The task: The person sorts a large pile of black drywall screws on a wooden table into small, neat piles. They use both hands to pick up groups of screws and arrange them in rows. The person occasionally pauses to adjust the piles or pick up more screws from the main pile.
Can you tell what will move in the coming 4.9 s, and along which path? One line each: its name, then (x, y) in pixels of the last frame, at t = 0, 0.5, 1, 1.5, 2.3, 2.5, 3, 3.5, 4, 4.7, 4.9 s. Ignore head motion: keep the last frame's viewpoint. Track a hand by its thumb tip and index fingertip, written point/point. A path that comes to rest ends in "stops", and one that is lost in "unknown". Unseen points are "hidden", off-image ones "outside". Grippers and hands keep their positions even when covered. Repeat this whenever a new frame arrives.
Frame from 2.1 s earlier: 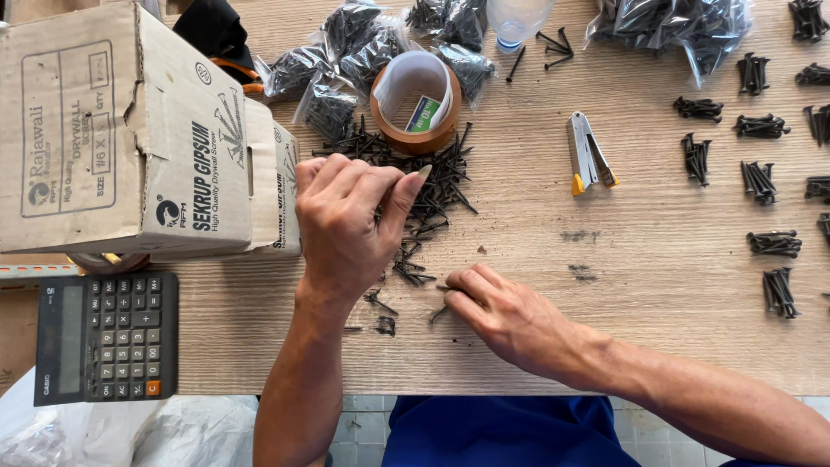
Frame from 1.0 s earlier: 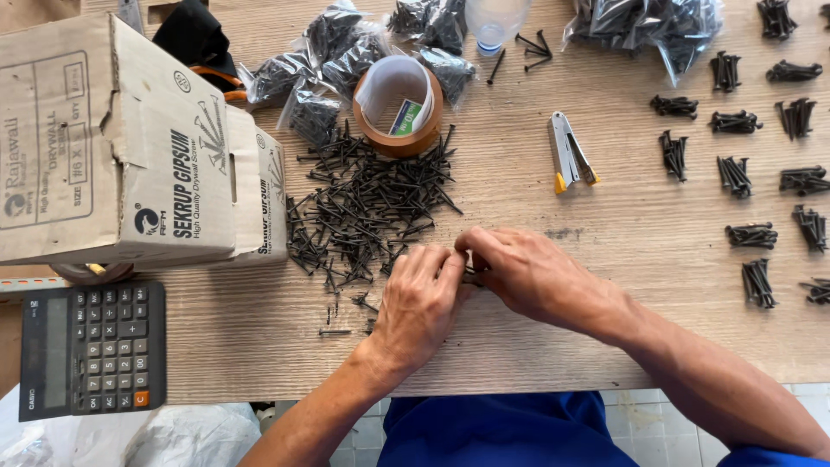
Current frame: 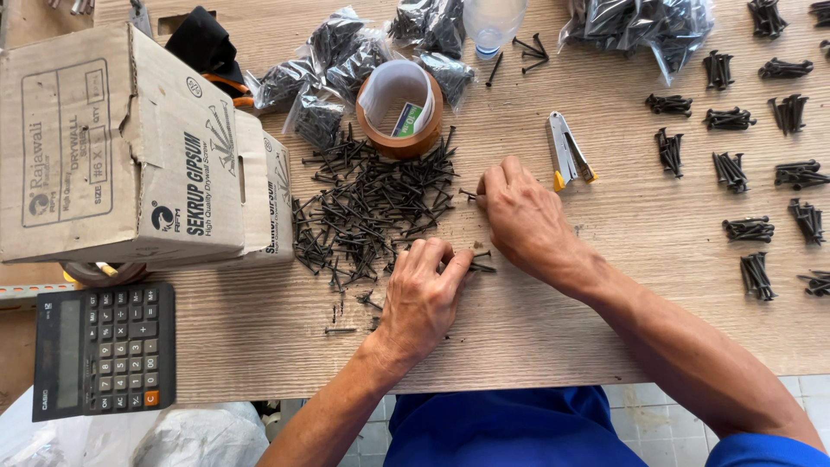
small bunch of black screws: (473, 266) (476, 266) (487, 280) (490, 282) (491, 283) stops
left hand: (474, 270)/(468, 257) (474, 269)/(470, 261) (482, 281)/(486, 277) (490, 289)/(490, 273) (489, 287)/(486, 283) (488, 287)/(487, 281) stops
right hand: (483, 198)/(489, 198) (494, 211)/(504, 209) (520, 256)/(517, 259) (475, 204)/(465, 182) (509, 233)/(498, 183) (503, 232)/(501, 198) (521, 242)/(519, 194) (524, 206)/(525, 195) (515, 222)/(519, 204) (487, 254)/(498, 245) (512, 249)/(509, 234)

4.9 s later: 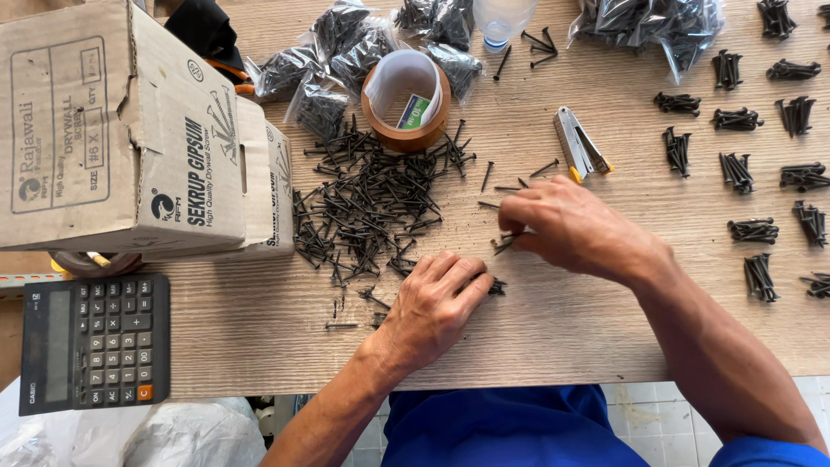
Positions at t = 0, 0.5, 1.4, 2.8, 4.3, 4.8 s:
small bunch of black screws: (492, 285) (492, 286) (496, 291) (486, 275) (666, 231) (676, 224)
left hand: (486, 285)/(489, 284) (488, 287)/(487, 283) (490, 288)/(492, 288) (484, 293)/(487, 256) (621, 303)/(645, 269) (658, 264)/(686, 226)
right hand: (515, 246)/(513, 231) (501, 233)/(503, 213) (533, 264)/(529, 251) (499, 303)/(497, 266) (661, 243)/(671, 224) (676, 236)/(688, 214)

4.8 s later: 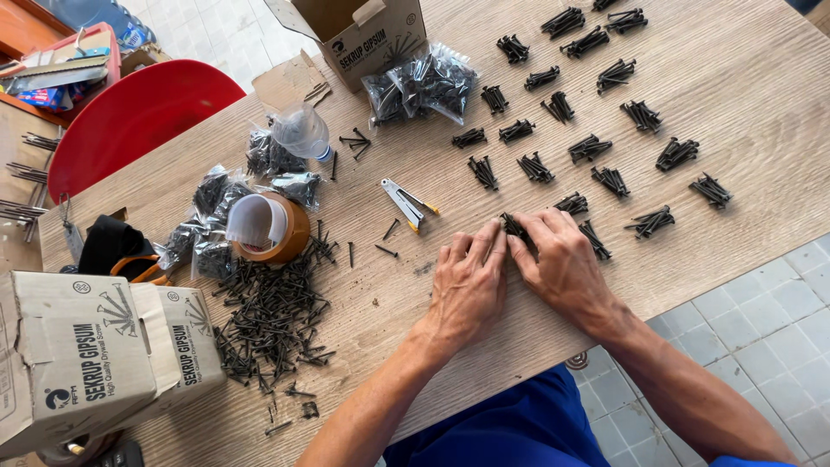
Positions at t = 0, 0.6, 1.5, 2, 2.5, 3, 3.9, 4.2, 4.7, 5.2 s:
small bunch of black screws: hidden hidden hidden (383, 261) (394, 274) (391, 288) (389, 292) (386, 291) (383, 293) (377, 285)
left hand: (501, 269)/(504, 231) (504, 260)/(499, 229) (349, 261)/(339, 257) (382, 255)/(377, 256) (390, 281)/(393, 278) (387, 293)/(390, 293) (396, 301)/(381, 277) (393, 298)/(369, 268) (389, 298)/(371, 279) (380, 290)/(372, 274)
right hand: (510, 239)/(512, 218) (511, 235)/(522, 208) (386, 258)/(387, 231) (399, 268)/(399, 274) (364, 231)/(365, 235) (335, 225)/(338, 224) (390, 250)/(390, 242) (405, 257)/(394, 254) (393, 279)/(398, 270) (376, 245)/(373, 245)

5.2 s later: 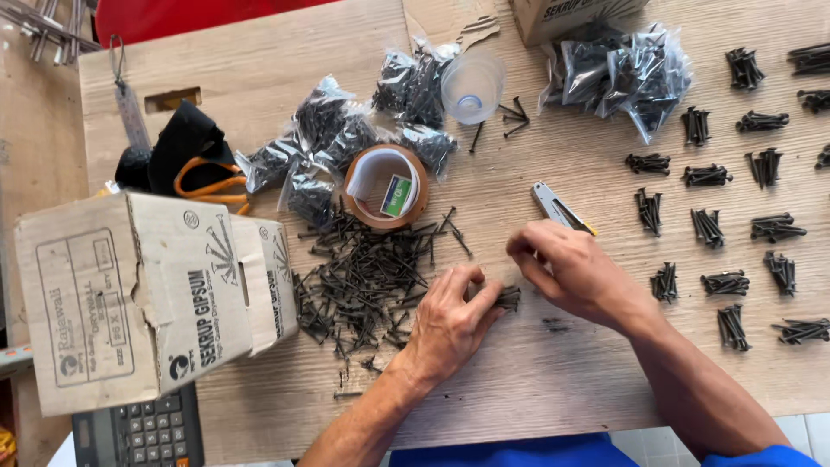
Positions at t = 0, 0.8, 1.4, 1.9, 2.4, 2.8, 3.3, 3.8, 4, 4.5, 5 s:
small bunch of black screws: (503, 298) (507, 306) (511, 305) (513, 304) (515, 306) (517, 313) (517, 315) (519, 315) (518, 316) (507, 306) (516, 314)
left hand: (505, 305)/(500, 285) (506, 313)/(498, 311) (503, 308)/(497, 309) (506, 306)/(498, 310) (502, 311)/(499, 311) (506, 320)/(506, 319) (505, 323)/(505, 317) (504, 321)/(505, 317) (505, 320)/(506, 317) (502, 314)/(494, 283) (507, 322)/(506, 317)
right hand: (516, 255)/(515, 255) (482, 249)/(490, 246) (461, 216)/(460, 213) (504, 238)/(504, 241) (435, 261)/(431, 247) (451, 276)/(456, 270) (505, 247)/(503, 233) (464, 221)/(462, 220) (494, 224)/(504, 222) (512, 303)/(514, 296) (523, 330)/(517, 313)

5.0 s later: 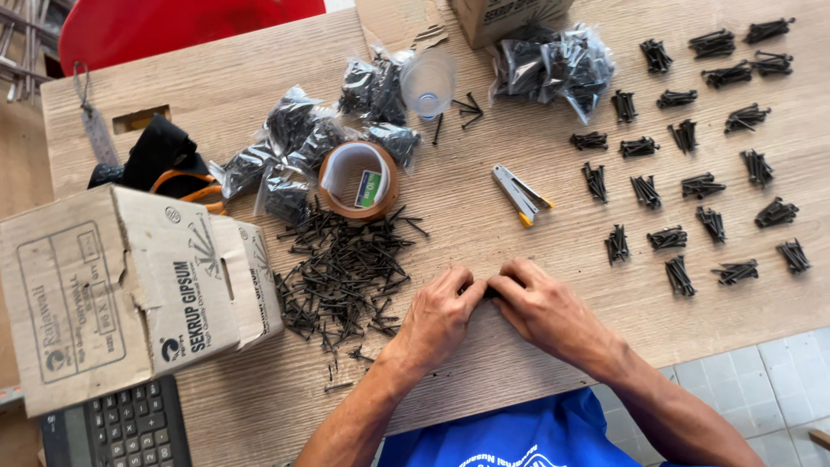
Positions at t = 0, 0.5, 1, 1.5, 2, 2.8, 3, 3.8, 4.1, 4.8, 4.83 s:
small bunch of black screws: (490, 289) (574, 312) (633, 285) stops
left hand: (482, 295)/(481, 291) (562, 321)/(571, 300) (615, 316)/(621, 296) (614, 335)/(601, 273) (460, 297)/(417, 240) (435, 271)/(396, 219) (450, 332)/(430, 275) (470, 442)/(470, 365) (437, 377)/(430, 298) (397, 300)/(380, 269) (403, 302)/(386, 269)
right hand: (498, 302)/(491, 286) (580, 325)/(574, 302) (641, 293)/(640, 276) (643, 301)/(647, 278) (583, 325)/(582, 304) (526, 318)/(520, 300) (511, 311)/(500, 299) (471, 272)/(434, 258) (431, 270)/(420, 263) (421, 241)/(415, 236) (428, 243)/(423, 238)

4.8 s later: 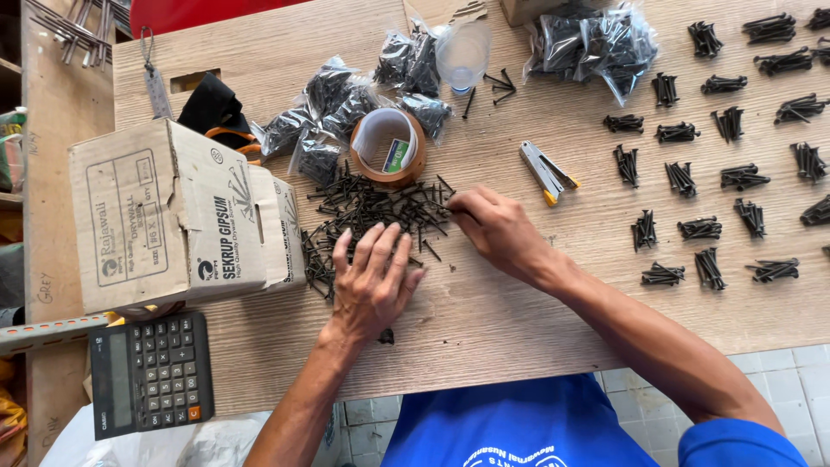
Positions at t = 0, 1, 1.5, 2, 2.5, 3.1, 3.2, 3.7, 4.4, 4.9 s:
small bunch of black screws: hidden (491, 239) (492, 240) (493, 246) (497, 249) (502, 254) stops
left hand: (423, 270)/(409, 237) (472, 231)/(480, 214) (464, 240)/(479, 221) (492, 252)/(490, 234) (489, 270)/(496, 265) (493, 257)/(491, 255) (492, 259)/(491, 256) (493, 258)/(497, 255) (488, 252)/(496, 248) (489, 260)/(493, 262)
right hand: (452, 217)/(448, 212) (501, 234)/(494, 234) (505, 237)/(494, 236) (505, 247)/(499, 241) (471, 220)/(468, 206) (506, 240)/(513, 237) (506, 238)/(512, 236) (530, 239)/(532, 232) (505, 241)/(508, 238) (467, 211)/(462, 206)

